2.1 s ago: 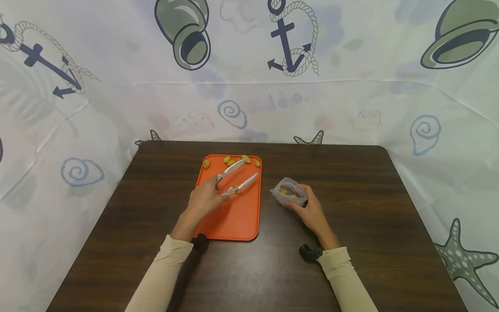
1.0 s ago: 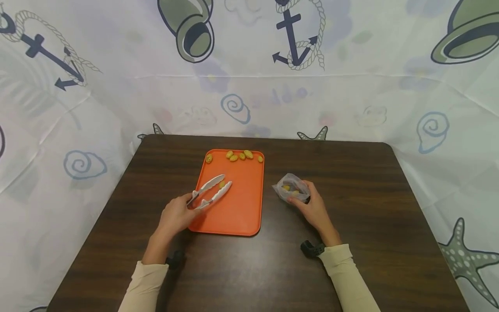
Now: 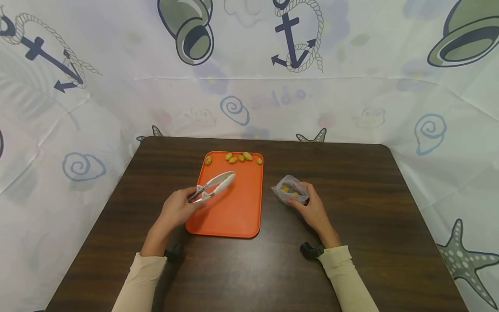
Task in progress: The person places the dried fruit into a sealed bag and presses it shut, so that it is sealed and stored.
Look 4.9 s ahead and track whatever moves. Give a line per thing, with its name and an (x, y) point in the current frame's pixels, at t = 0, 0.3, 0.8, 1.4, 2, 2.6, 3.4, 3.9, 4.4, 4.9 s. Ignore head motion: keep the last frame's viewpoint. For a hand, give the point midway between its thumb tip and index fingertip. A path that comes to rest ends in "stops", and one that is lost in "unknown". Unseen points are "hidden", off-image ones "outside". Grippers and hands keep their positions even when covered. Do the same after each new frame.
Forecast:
white metal tongs: (212, 188) (215, 184) (223, 179) (236, 176) (252, 175) (263, 178) (273, 184) (270, 181) (256, 174) (248, 172)
yellow dried fruit: (231, 175) (234, 172) (243, 167) (257, 165) (273, 166) (283, 170) (290, 180) hidden hidden hidden
left hand: (196, 195) (200, 192) (206, 186) (220, 182) (236, 185) (245, 188) (253, 193) (251, 192) (238, 187) (232, 184)

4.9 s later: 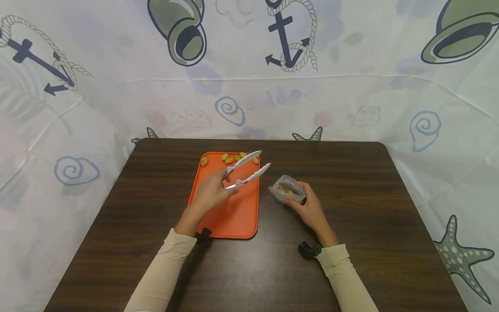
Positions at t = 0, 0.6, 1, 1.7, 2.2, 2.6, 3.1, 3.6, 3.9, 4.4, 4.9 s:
white metal tongs: (244, 172) (240, 171) (240, 170) (239, 169) (239, 170) (239, 171) (233, 174) (237, 172) (238, 175) (234, 171) (231, 167)
yellow dried fruit: (256, 161) (256, 161) (256, 161) (256, 161) (256, 161) (255, 162) (251, 165) (251, 165) (252, 165) (249, 160) (247, 155)
left hand: (228, 185) (226, 183) (225, 180) (223, 177) (223, 181) (222, 182) (217, 185) (220, 182) (223, 183) (219, 180) (215, 179)

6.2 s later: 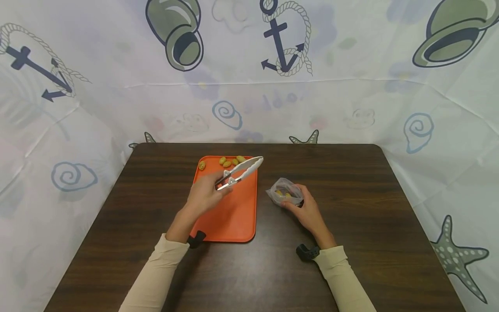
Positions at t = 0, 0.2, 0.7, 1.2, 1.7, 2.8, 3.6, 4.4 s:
white metal tongs: (239, 172) (243, 175) (254, 179) (262, 185) (266, 190) (246, 179) (223, 172) (218, 172)
yellow dried fruit: (260, 159) (264, 162) (277, 168) (285, 175) (289, 181) hidden hidden hidden
left hand: (224, 186) (229, 188) (238, 190) (245, 194) (249, 199) (231, 190) (212, 185) (205, 184)

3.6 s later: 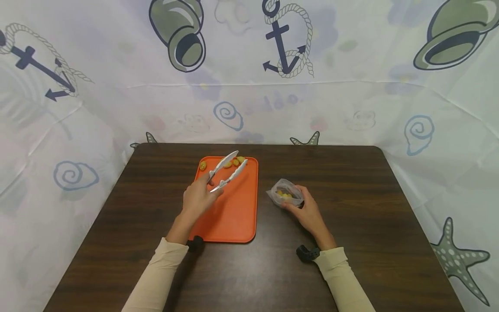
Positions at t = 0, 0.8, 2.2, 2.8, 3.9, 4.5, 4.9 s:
white metal tongs: (225, 172) (219, 173) (216, 171) (219, 172) (232, 175) (240, 179) (247, 182)
yellow dried fruit: (228, 166) (228, 166) (229, 159) (232, 158) (249, 161) (258, 166) (265, 171)
left hand: (213, 186) (206, 184) (204, 183) (207, 186) (217, 189) (224, 192) (231, 195)

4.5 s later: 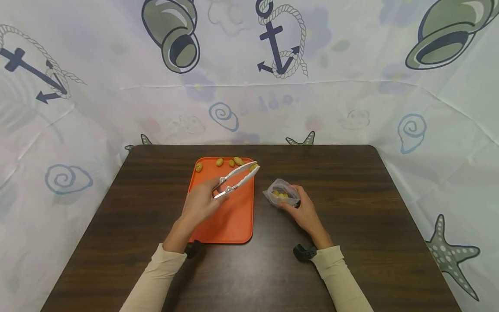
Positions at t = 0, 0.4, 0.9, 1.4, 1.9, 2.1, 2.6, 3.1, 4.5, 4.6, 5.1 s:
white metal tongs: (235, 179) (243, 183) (251, 185) (255, 189) (258, 192) (259, 195) (251, 187) (241, 180) (219, 175) stops
yellow dried fruit: (253, 166) (261, 172) (269, 175) (275, 179) (278, 184) (279, 190) hidden hidden hidden hidden hidden
left hand: (220, 193) (227, 196) (233, 198) (238, 201) (240, 205) (241, 206) (234, 200) (227, 195) (208, 189) (208, 188) (208, 184)

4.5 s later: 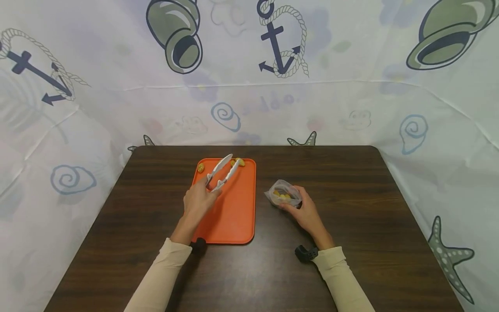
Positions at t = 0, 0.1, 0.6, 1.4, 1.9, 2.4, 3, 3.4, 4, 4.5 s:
white metal tongs: (221, 174) (222, 174) (223, 173) (222, 173) (221, 172) (224, 171) (227, 174) (229, 176) (234, 178) (239, 181)
yellow dried fruit: (232, 163) (232, 163) (232, 163) (232, 162) (232, 156) (237, 155) (242, 158) (246, 160) (253, 163) (258, 167)
left hand: (211, 188) (211, 187) (211, 183) (209, 185) (210, 183) (211, 187) (214, 189) (216, 191) (219, 193) (223, 194)

